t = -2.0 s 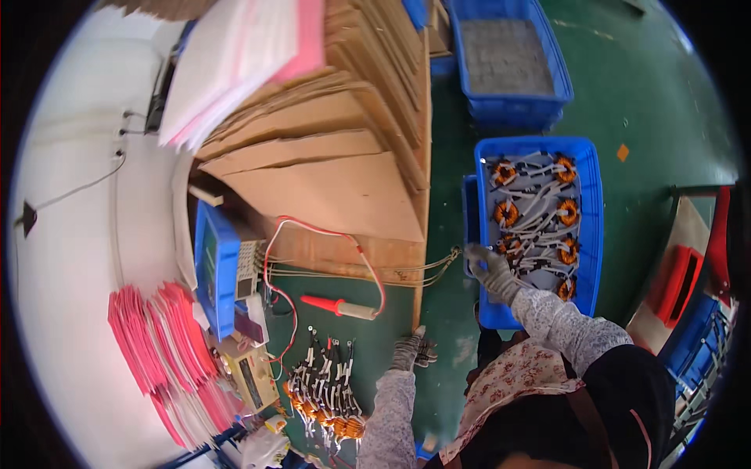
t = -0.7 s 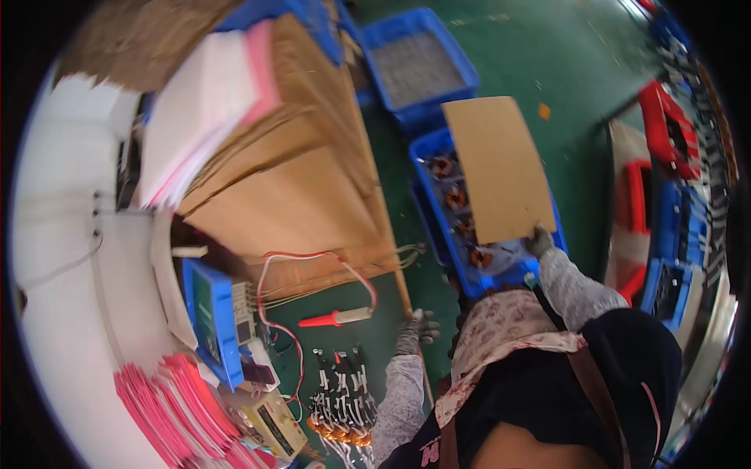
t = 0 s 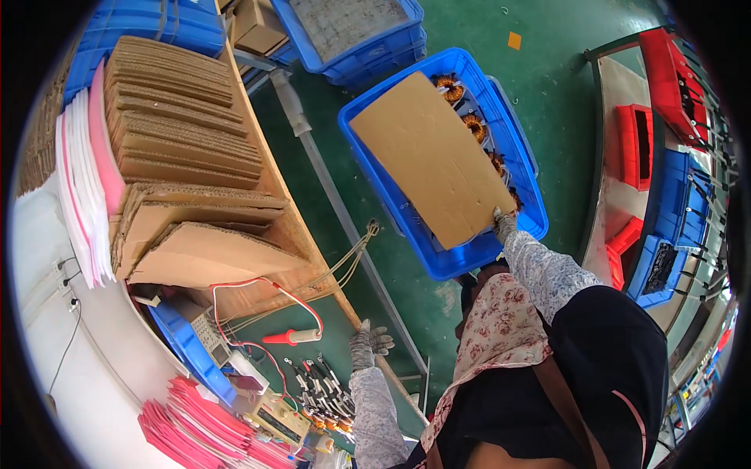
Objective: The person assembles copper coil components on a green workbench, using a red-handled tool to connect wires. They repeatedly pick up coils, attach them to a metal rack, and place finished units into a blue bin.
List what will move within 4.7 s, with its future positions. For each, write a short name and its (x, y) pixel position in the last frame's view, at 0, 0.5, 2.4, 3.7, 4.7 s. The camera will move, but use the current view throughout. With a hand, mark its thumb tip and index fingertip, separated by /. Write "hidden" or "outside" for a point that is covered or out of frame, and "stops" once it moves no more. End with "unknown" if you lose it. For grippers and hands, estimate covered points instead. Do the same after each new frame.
brown cardboard sheet: (432, 159) (436, 173) (437, 171) (418, 199) (418, 199)
white foam sheet: (68, 193) (68, 193) (68, 193) (74, 210) (349, 210)
left hand: (365, 320)/(382, 331) (365, 321)/(383, 333) (378, 320)/(393, 326) (326, 335)/(329, 322) (358, 291)/(358, 275)
right hand: (495, 206)/(497, 207) (490, 226)/(495, 215) (457, 182)/(455, 170) (86, 215)/(69, 202) (442, 273)/(441, 268)

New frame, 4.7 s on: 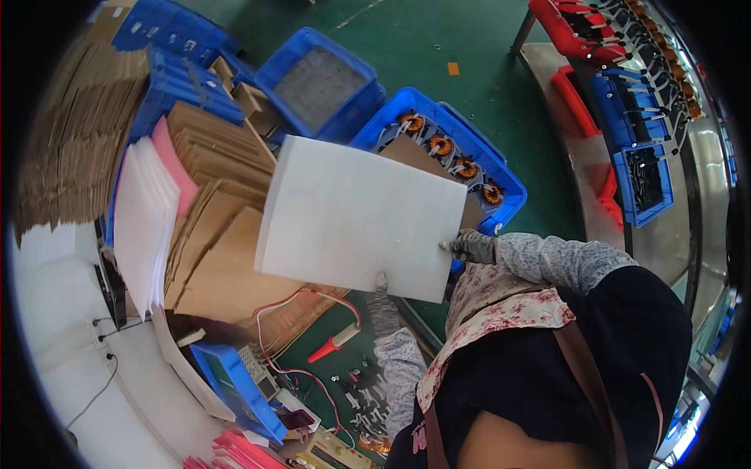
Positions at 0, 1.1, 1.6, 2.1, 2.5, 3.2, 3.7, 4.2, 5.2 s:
white foam sheet: (361, 218) (447, 175) (431, 169) (435, 164) stops
copper coil with white leads: (423, 430) (423, 430) (423, 430) (424, 429) (451, 403) (462, 389) (414, 329) (424, 197) (448, 242)
left hand: (380, 273)/(378, 265) (382, 311)/(404, 313) (408, 314)/(401, 309) (446, 404)/(427, 414) (467, 394)/(444, 403) (461, 402)/(459, 397) (423, 346)/(416, 319) (425, 316)/(424, 310) (407, 338)/(424, 331)
right hand: (443, 242)/(443, 243) (470, 204)/(470, 202) (442, 234)/(437, 233) (426, 401)/(414, 413) (449, 373)/(438, 374) (477, 381)/(472, 368) (431, 335)/(424, 317) (452, 195)/(443, 187) (427, 304)/(413, 305)

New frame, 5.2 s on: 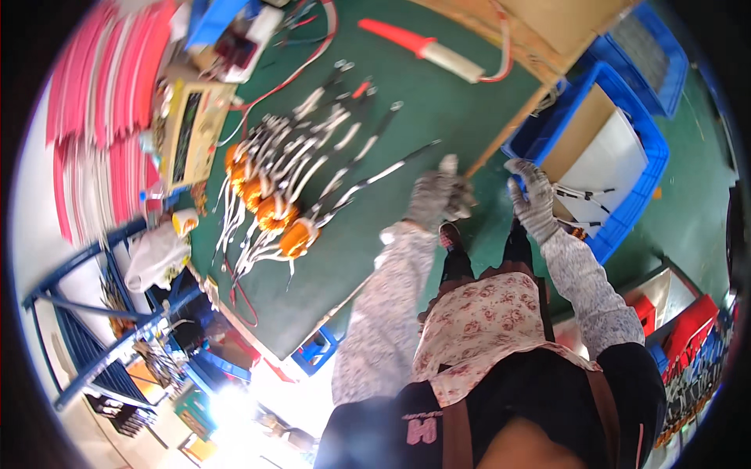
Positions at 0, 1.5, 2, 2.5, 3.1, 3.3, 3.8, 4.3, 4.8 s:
copper coil with white leads: (298, 238) (383, 262) (503, 222) (574, 166) (560, 162) (564, 159) stops
copper coil with white leads: (276, 212) (276, 212) (276, 212) (276, 212) (276, 212) (276, 212) (273, 217) (331, 238) (397, 272)
left hand: (456, 164)/(466, 185) (348, 283)/(356, 274) (507, 304)/(501, 241) (434, 194)/(438, 205) (409, 168)/(421, 212) (433, 164)/(438, 204) (435, 207)/(447, 200) (312, 270)/(291, 252) (366, 272)/(355, 261)
right hand: (513, 184)/(511, 163) (399, 293)/(409, 272) (490, 268)/(488, 220) (581, 191)/(587, 180) (577, 188)/(577, 156) (563, 171)/(569, 149) (296, 218)/(273, 211) (350, 230)/(335, 206) (416, 301)/(415, 292)

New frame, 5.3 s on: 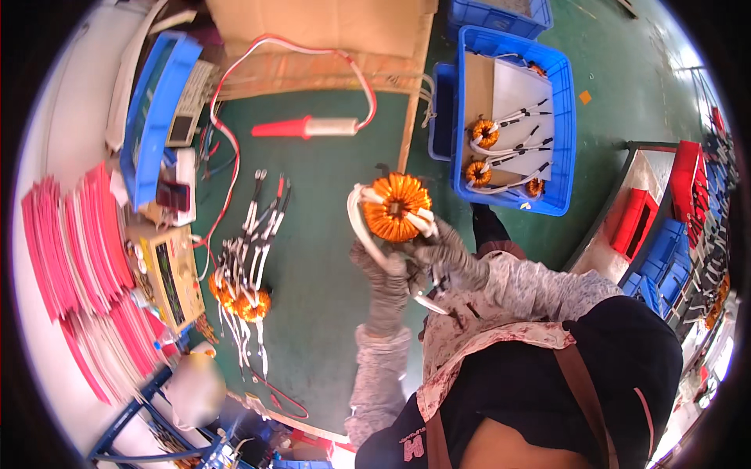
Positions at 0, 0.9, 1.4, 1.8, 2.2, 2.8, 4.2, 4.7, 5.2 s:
copper coil with white leads: (395, 208) (481, 101) (486, 94) stops
copper coil with white leads: (251, 303) (251, 303) (251, 303) (251, 303) (264, 321) (371, 318) (489, 60) (482, 60) (488, 59)
left hand: (399, 250)/(375, 224) (354, 204)/(385, 231) (377, 187)/(397, 213) (407, 184)/(419, 189) (320, 332)/(310, 324) (364, 332)/(352, 327) (357, 192)/(386, 233) (354, 192)/(380, 232) (357, 191)/(386, 227)
right hand: (420, 249)/(410, 208) (511, 110)/(493, 87) (490, 103)/(488, 84) (313, 278)/(293, 278) (277, 315)/(252, 307) (401, 316)/(401, 308) (509, 78)/(495, 55) (499, 86)/(501, 65) (495, 137)/(502, 121)

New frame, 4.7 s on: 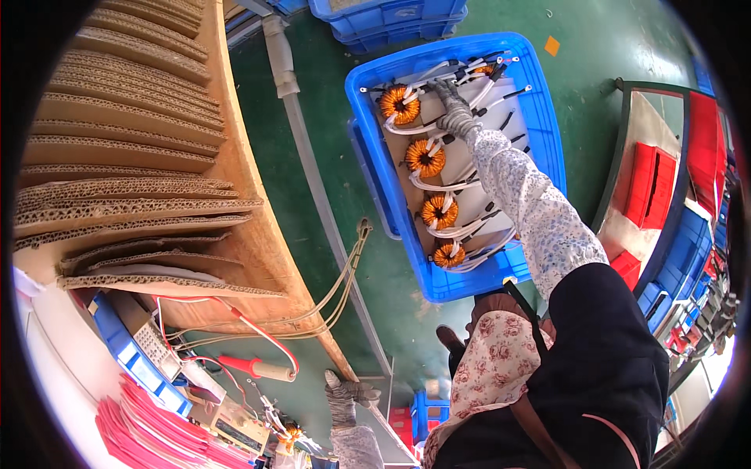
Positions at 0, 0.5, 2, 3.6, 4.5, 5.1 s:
copper coil with white leads: (291, 435) (291, 435) (318, 455) (524, 225) stops
left hand: (327, 372)/(364, 387) (328, 365)/(368, 375) (298, 428)/(292, 413) (324, 353)/(350, 369) (360, 368)/(374, 371) (346, 411)/(346, 398)
right hand: (439, 118)/(432, 83) (458, 190)/(460, 161) (311, 451)/(310, 447) (480, 215)/(483, 201) (443, 267)/(434, 248) (292, 445)/(290, 437)

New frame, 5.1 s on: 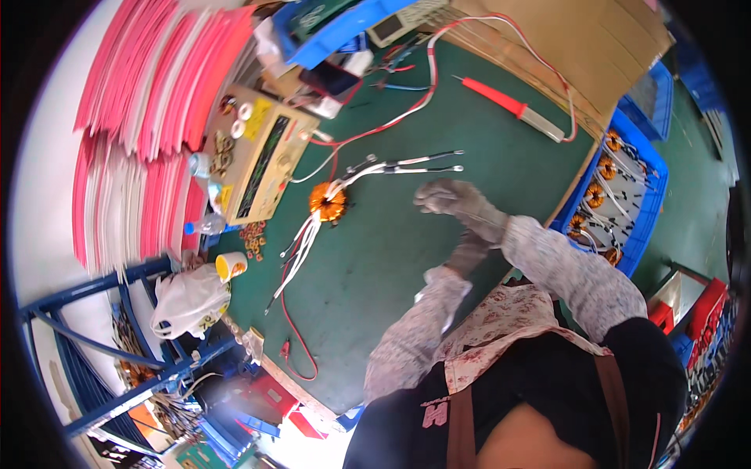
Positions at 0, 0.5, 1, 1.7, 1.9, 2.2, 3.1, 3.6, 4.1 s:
copper coil with white leads: (327, 200) (334, 200) (381, 240) (610, 197) (623, 213) (631, 224) stops
left hand: (490, 234)/(495, 225) (313, 248)/(328, 235) (347, 248)/(351, 237) (574, 177)/(578, 167) (600, 178)/(603, 176) (564, 196)/(553, 191) (505, 157)/(504, 198) (514, 160)/(513, 199) (515, 156)/(510, 197)
right hand: (434, 199)/(427, 194) (361, 162)/(359, 180) (445, 229)/(418, 203) (589, 194)/(597, 165) (599, 185)/(615, 169) (603, 207)/(604, 199) (577, 201)/(582, 186) (570, 210)/(570, 201) (562, 205)/(564, 191)

